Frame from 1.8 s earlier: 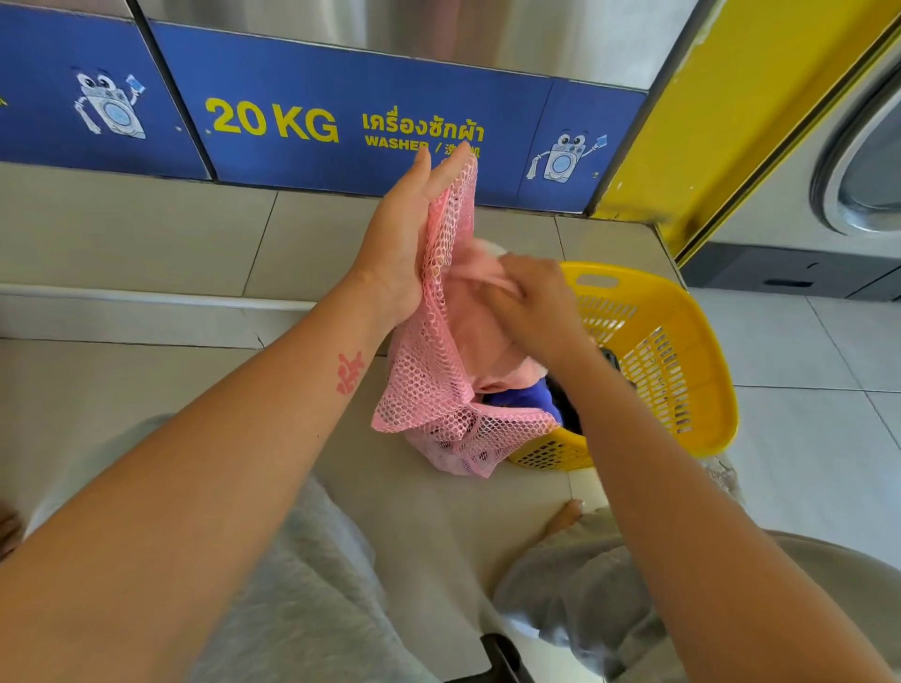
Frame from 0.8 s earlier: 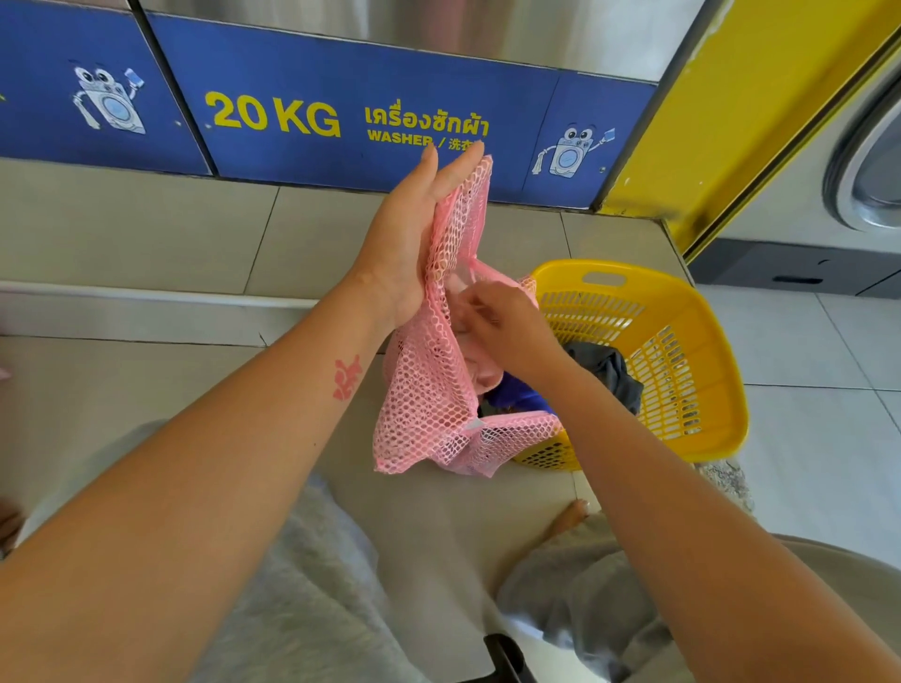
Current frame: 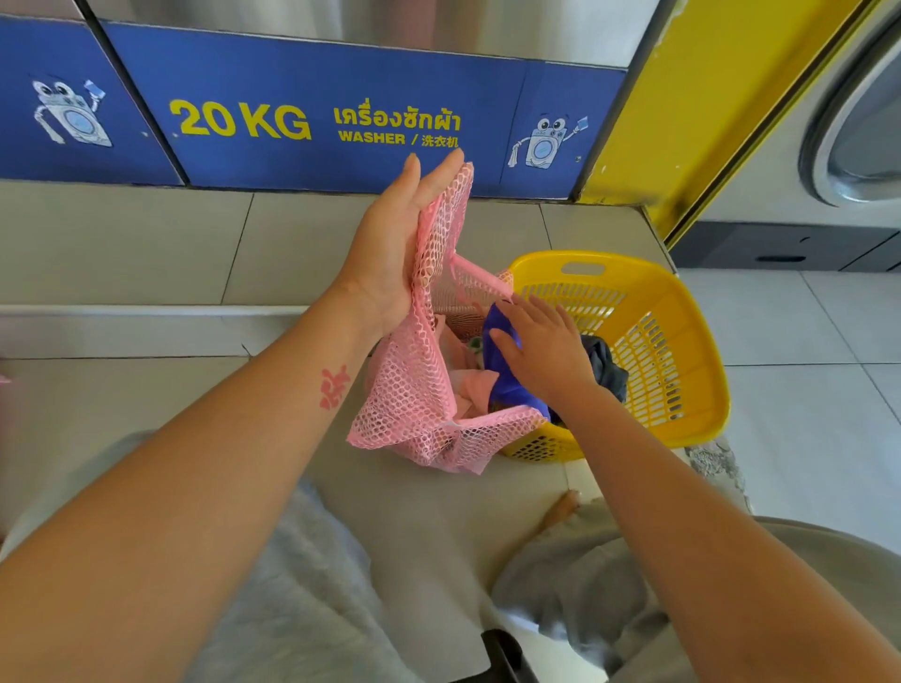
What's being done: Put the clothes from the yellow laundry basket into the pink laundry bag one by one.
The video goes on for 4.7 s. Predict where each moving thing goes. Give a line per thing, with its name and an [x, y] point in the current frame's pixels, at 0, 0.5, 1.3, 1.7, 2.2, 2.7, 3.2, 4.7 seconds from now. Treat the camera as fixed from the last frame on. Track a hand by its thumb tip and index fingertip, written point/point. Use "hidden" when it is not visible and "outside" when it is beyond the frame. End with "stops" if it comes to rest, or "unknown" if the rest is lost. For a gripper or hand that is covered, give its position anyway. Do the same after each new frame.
pink mesh laundry bag: [428, 369] [455, 372] [473, 350] [465, 360] [430, 377] [408, 377] stops
dark gray garment: [602, 372] [602, 372] [564, 359] [576, 358] [599, 338] [464, 362] [479, 358] [473, 337]
left hand: [419, 159]/[467, 160] [493, 185]/[521, 186] [507, 212]/[527, 218] [506, 197]/[530, 203] [419, 168]/[452, 167] [387, 167]/[434, 166] [402, 165]/[448, 164] [405, 163]/[439, 162]
right hand: [495, 331]/[502, 300] [564, 361]/[585, 333] [562, 379]/[588, 364] [583, 350]/[586, 343] [606, 262]/[612, 262] [455, 351]/[470, 282] [505, 346]/[528, 332] [507, 320]/[528, 348]

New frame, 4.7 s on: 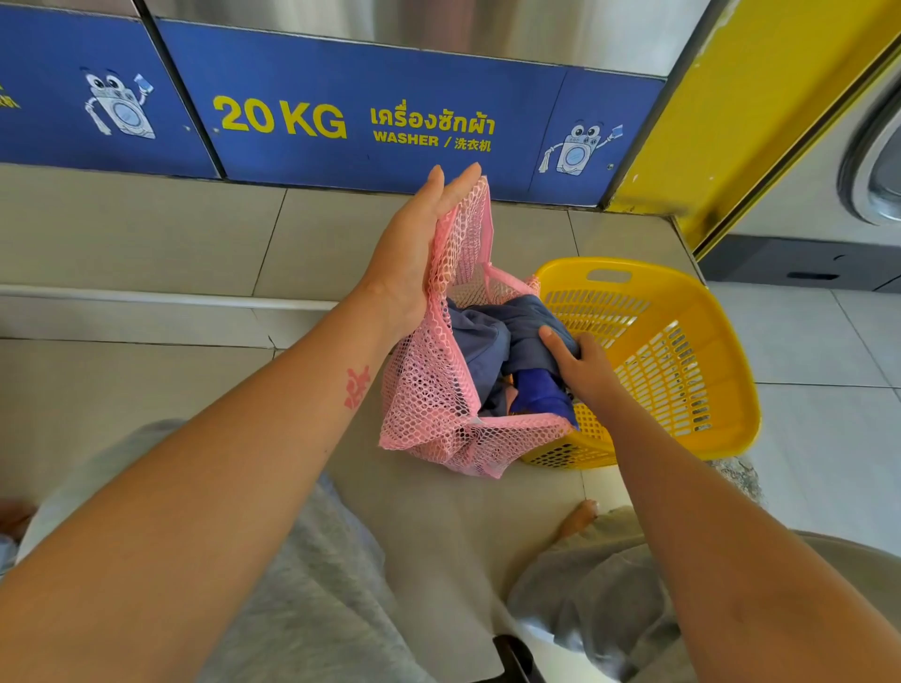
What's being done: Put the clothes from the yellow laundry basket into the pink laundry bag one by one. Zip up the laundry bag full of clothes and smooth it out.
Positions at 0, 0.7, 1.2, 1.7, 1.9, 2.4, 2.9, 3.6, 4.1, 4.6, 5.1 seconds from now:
pink mesh laundry bag: [442, 380] [443, 383] [439, 378] [446, 380] [442, 379] [443, 382] [444, 380] [447, 385] [428, 382] [421, 379] [445, 368]
dark gray garment: [504, 341] [493, 321] [463, 336] [344, 433] stops
royal blue garment: [541, 394] [541, 394] [541, 394] [537, 368] [538, 370] [561, 354] [491, 374] [519, 356] [469, 377] [341, 485] [341, 485]
left hand: [455, 166]/[484, 166] [443, 167]/[484, 170] [433, 167]/[479, 171] [440, 178]/[484, 181] [438, 177]/[484, 183] [433, 172]/[481, 179] [441, 171]/[487, 176] [446, 175]/[491, 179] [405, 166]/[459, 167] [382, 174]/[444, 177] [433, 245]/[472, 254]
right hand: [538, 326]/[555, 355] [475, 261]/[496, 254] [459, 368]/[451, 335] [538, 338]/[532, 348] [540, 344]/[533, 380] [569, 297]/[610, 307] [449, 331]/[465, 317] [583, 300]/[589, 326] [455, 348]/[459, 343] [459, 275]/[463, 255] [517, 245]/[509, 240]

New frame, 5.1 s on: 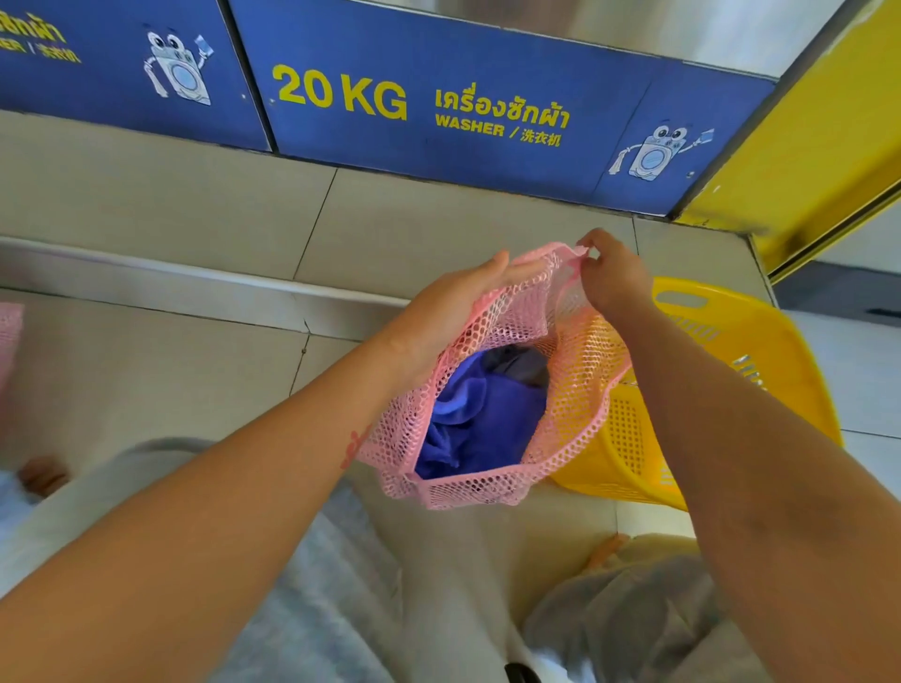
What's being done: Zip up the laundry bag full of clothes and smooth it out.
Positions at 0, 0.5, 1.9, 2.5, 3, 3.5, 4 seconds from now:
pink mesh laundry bag: [493, 387] [483, 401] [461, 425] stops
left hand: [504, 258]/[544, 270] [496, 366]/[504, 359] [466, 293]/[477, 323] [472, 299]/[476, 321] [490, 307]/[477, 327] [472, 316]/[466, 323] [474, 315]/[466, 337]
right hand: [586, 258]/[576, 251] [580, 265]/[578, 263] [487, 296]/[486, 282] [501, 298]/[492, 288] [481, 313]/[491, 316] [492, 311]/[485, 314] [486, 301]/[491, 317]

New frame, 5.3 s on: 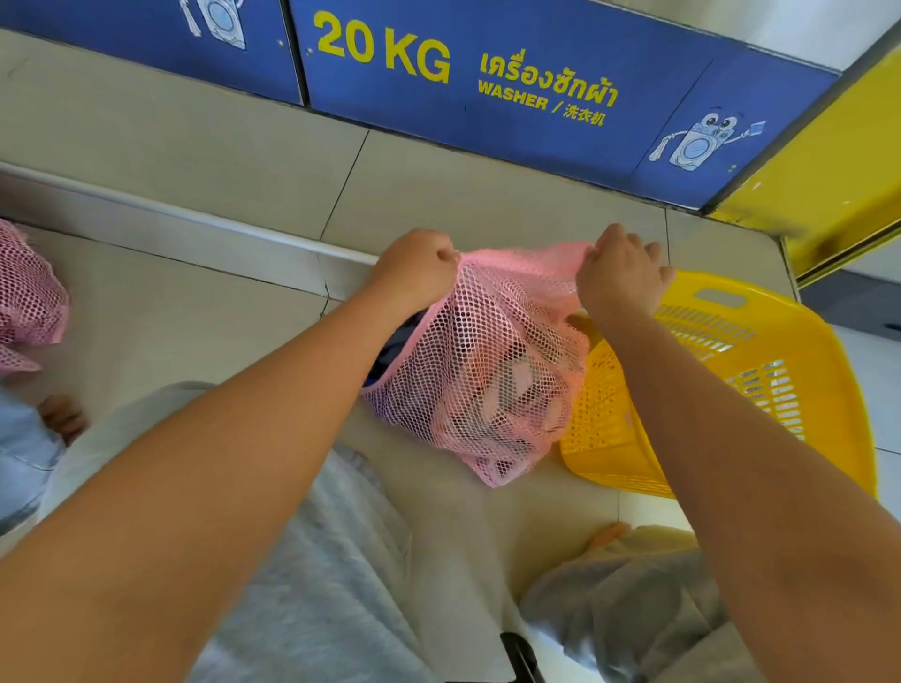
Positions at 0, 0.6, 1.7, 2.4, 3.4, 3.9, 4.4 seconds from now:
pink mesh laundry bag: [481, 363] [485, 347] [464, 341] [460, 354] [560, 110] [555, 109] [529, 150]
left hand: [446, 252]/[437, 280] [433, 260]/[430, 281] [344, 151]/[340, 164] [383, 256]/[388, 272] outside outside [536, 33]/[521, 22]
right hand: [598, 249]/[607, 244] [599, 216]/[591, 224] [597, 283]/[649, 268] [556, 274]/[566, 274] outside [726, 6]/[732, 18] [579, 78]/[589, 56]

